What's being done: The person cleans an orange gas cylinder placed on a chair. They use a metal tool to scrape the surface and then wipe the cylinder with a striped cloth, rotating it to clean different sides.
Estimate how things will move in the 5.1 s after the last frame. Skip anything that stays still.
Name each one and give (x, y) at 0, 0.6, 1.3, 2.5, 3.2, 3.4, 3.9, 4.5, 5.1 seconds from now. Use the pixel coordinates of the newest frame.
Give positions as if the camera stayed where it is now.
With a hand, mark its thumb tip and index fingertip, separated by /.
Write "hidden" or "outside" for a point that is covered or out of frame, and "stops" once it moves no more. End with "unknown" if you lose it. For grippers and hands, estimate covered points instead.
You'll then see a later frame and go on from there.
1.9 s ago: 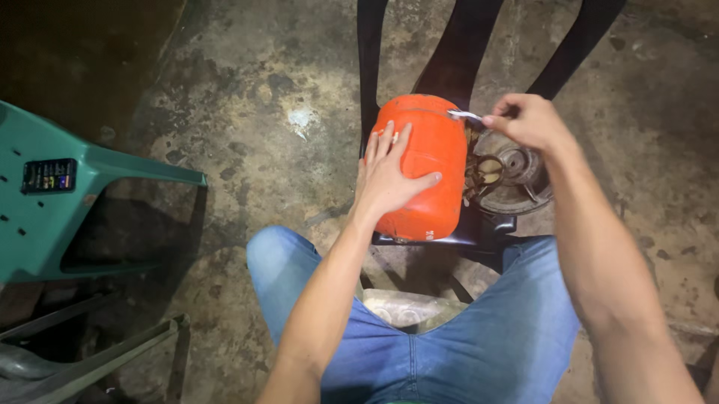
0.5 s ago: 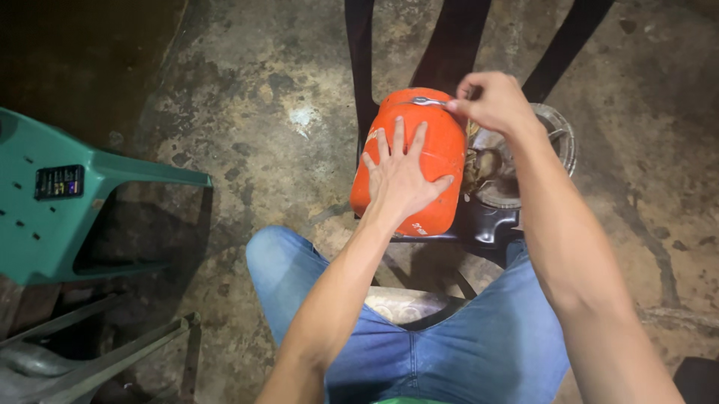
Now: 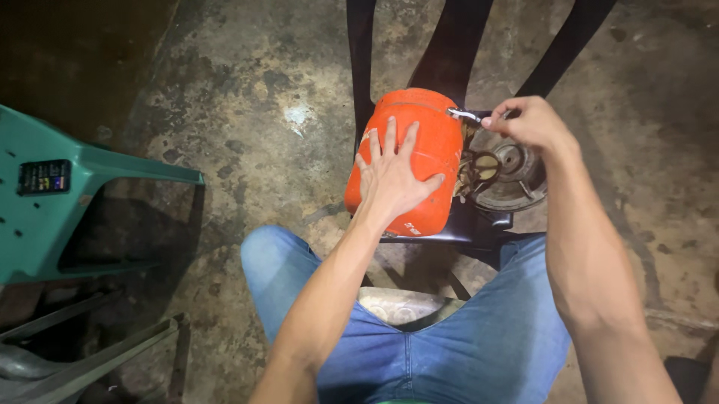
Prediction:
orange gas cylinder: (408, 162) (403, 162) (399, 161) (404, 149) stops
white and purple toothbrush: (470, 117) (425, 90) (452, 101) (446, 104) (462, 97) (465, 123) (461, 117) (463, 126) (479, 135)
left hand: (439, 182)/(411, 122) (440, 181)/(412, 120) (426, 180)/(396, 118) (394, 154)/(371, 105) (391, 152)/(369, 105) (388, 150)/(367, 103) (387, 150)/(366, 105) (385, 149)/(365, 106) (355, 159)/(353, 142)
right hand: (484, 125)/(492, 125) (437, 90)/(449, 86) (466, 111)/(476, 112) (459, 121)/(469, 122) (472, 108)/(480, 111) (470, 142)/(477, 146) (466, 131)/(475, 136) (465, 141)/(473, 147) (463, 145)/(456, 152)

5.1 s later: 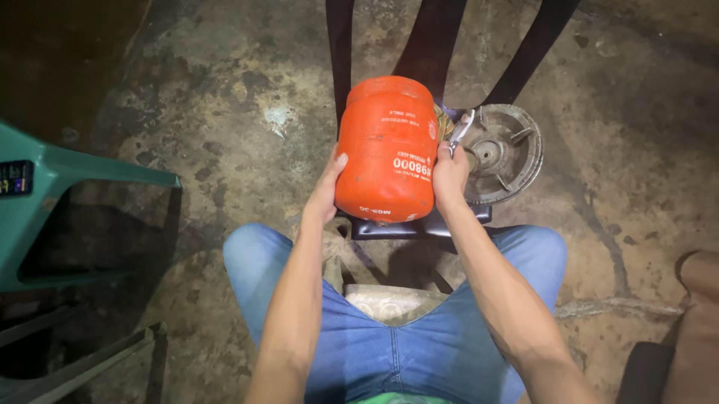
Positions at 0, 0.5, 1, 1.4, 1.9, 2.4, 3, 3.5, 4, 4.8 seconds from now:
white and purple toothbrush: (460, 132) (436, 113) (435, 95) (443, 103) (415, 92) (392, 91) (431, 108) (407, 96) (437, 127) (386, 82)
left hand: (343, 158)/(340, 143) (329, 163)/(331, 170) (409, 149)/(370, 103) (419, 152)/(377, 102) (418, 153)/(375, 104) (417, 155)/(376, 105) (417, 157)/(377, 106) (410, 154)/(370, 104) (375, 132)/(340, 91) (418, 148)/(371, 99)
right hand: (445, 143)/(438, 150) (422, 135)/(429, 143) (420, 121)/(428, 132) (454, 98)/(461, 115) (423, 89)/(442, 99) (400, 90)/(418, 96) (438, 107)/(454, 119) (416, 96)/(436, 112) (446, 131)/(460, 152) (391, 80)/(417, 87)

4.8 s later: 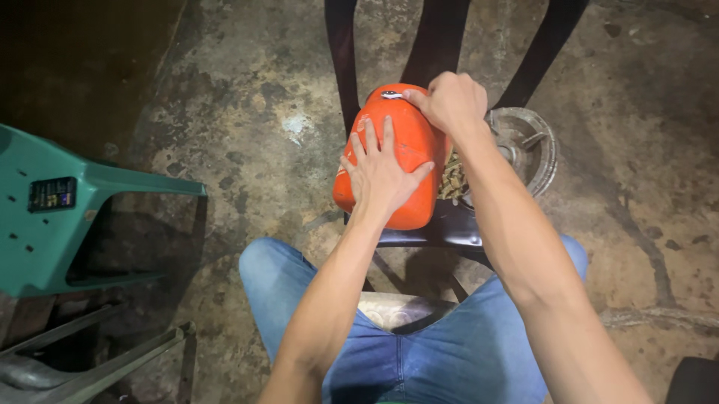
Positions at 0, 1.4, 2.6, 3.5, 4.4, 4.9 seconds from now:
white and purple toothbrush: (399, 97) (445, 115) (452, 121) (460, 158) (438, 188) (413, 198)
left hand: (432, 167)/(383, 117) (428, 178)/(399, 127) (390, 161)/(364, 123) (419, 171)/(405, 130) (416, 150)/(386, 117) (398, 144)/(376, 117)
right hand: (405, 95)/(431, 101) (456, 121)/(469, 126) (454, 132)/(456, 152) (453, 174)/(449, 189) (451, 196)/(452, 198) (427, 210)/(437, 213)

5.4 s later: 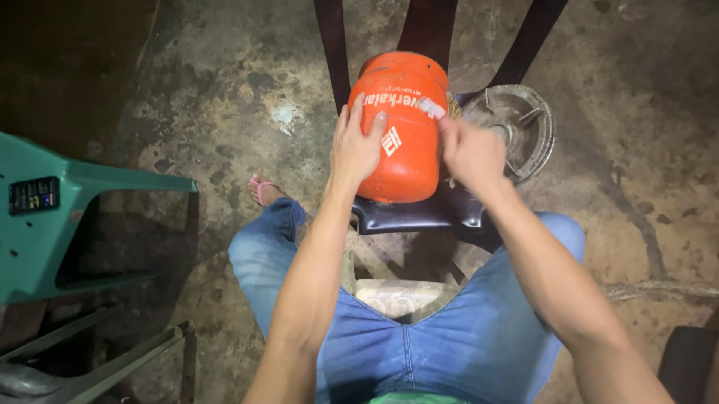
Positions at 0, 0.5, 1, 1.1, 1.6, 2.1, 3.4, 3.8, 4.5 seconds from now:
orange gas cylinder: (397, 127) (401, 127) (404, 134) (405, 132) (396, 124) (401, 173) (408, 142) stops
white and purple toothbrush: (435, 111) (414, 73) (466, 72) (468, 75) (470, 118) (468, 131) (458, 100) (456, 104) (439, 97)
left hand: (381, 117)/(359, 94) (423, 141)/(380, 93) (417, 137)/(375, 97) (412, 134)/(368, 95) (345, 138)/(345, 128) (349, 179)/(338, 158) (378, 92)/(383, 77) (444, 113)/(417, 75) (431, 117)/(417, 87)
right hand: (444, 123)/(446, 130) (424, 80)/(441, 89) (453, 82)/(456, 96) (454, 84)/(458, 95) (452, 125)/(439, 129) (459, 149)/(453, 160) (443, 119)/(439, 130) (438, 127)/(433, 133) (434, 121)/(440, 130)

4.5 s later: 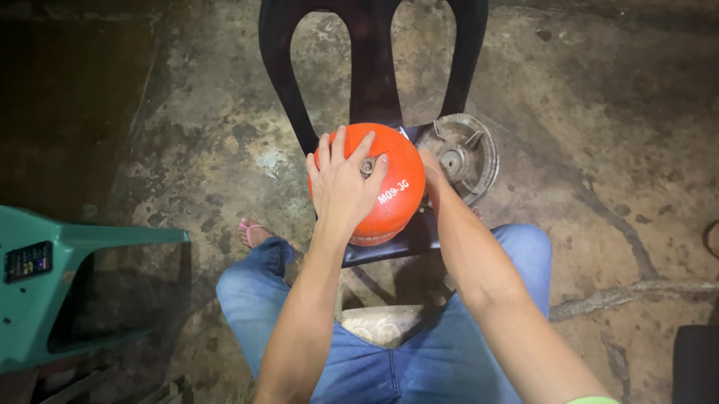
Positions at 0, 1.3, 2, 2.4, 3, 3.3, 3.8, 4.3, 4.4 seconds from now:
white and purple toothbrush: (404, 135) (453, 39) (463, 83) (433, 167) (412, 236) stops
striped cloth: hidden (388, 104) (374, 125) (374, 125) (366, 118) (425, 133) (424, 161) (421, 133) (416, 150)
left hand: (384, 161)/(369, 136) (399, 147)/(374, 118) (387, 150)/(373, 128) (392, 149)/(374, 129) (383, 153)/(379, 122) (396, 147)/(361, 111) (391, 162)/(375, 120) (387, 144)/(375, 118) (384, 147)/(374, 119)
right hand: (403, 158)/(411, 165) (427, 67)/(426, 70) (441, 107)/(433, 108) (421, 178)/(421, 190) (390, 143)/(401, 105) (453, 115)/(429, 128) (422, 165)/(432, 131) (415, 147)/(426, 136) (404, 173)/(420, 153)

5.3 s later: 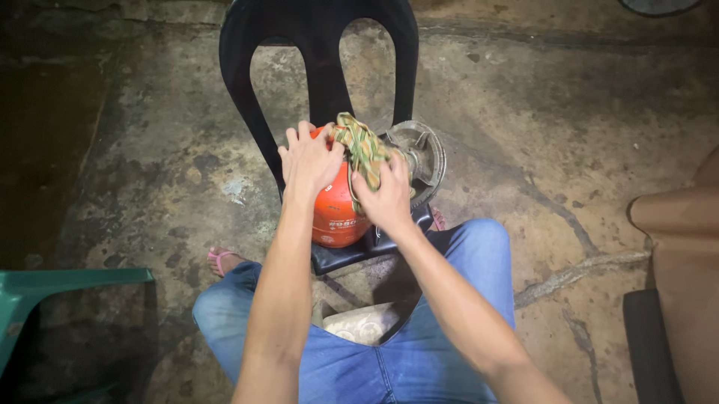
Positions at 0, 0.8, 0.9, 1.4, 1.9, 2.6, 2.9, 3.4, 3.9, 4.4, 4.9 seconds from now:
striped cloth: (362, 148) (356, 123) (341, 117) (361, 115) (361, 119) (335, 121) (337, 123) (350, 127) (347, 128) (344, 128) (353, 128)
left hand: (339, 142)/(331, 127) (341, 138)/(330, 125) (340, 138)/(327, 127) (338, 138)/(319, 124) (324, 140)/(320, 124) (321, 142)/(314, 129) (321, 143)/(316, 131) (330, 152)/(339, 144) (331, 148)/(321, 149) (336, 148)/(328, 147) (330, 154)/(323, 157)
right hand: (356, 176)/(369, 161) (355, 138)/(362, 128) (347, 135)/(351, 133) (358, 121)/(365, 114) (362, 140)/(369, 125) (341, 148)/(337, 120) (348, 154)/(340, 122) (356, 153)/(347, 123) (353, 156)/(346, 122) (345, 154)/(350, 117) (358, 153)/(352, 122)

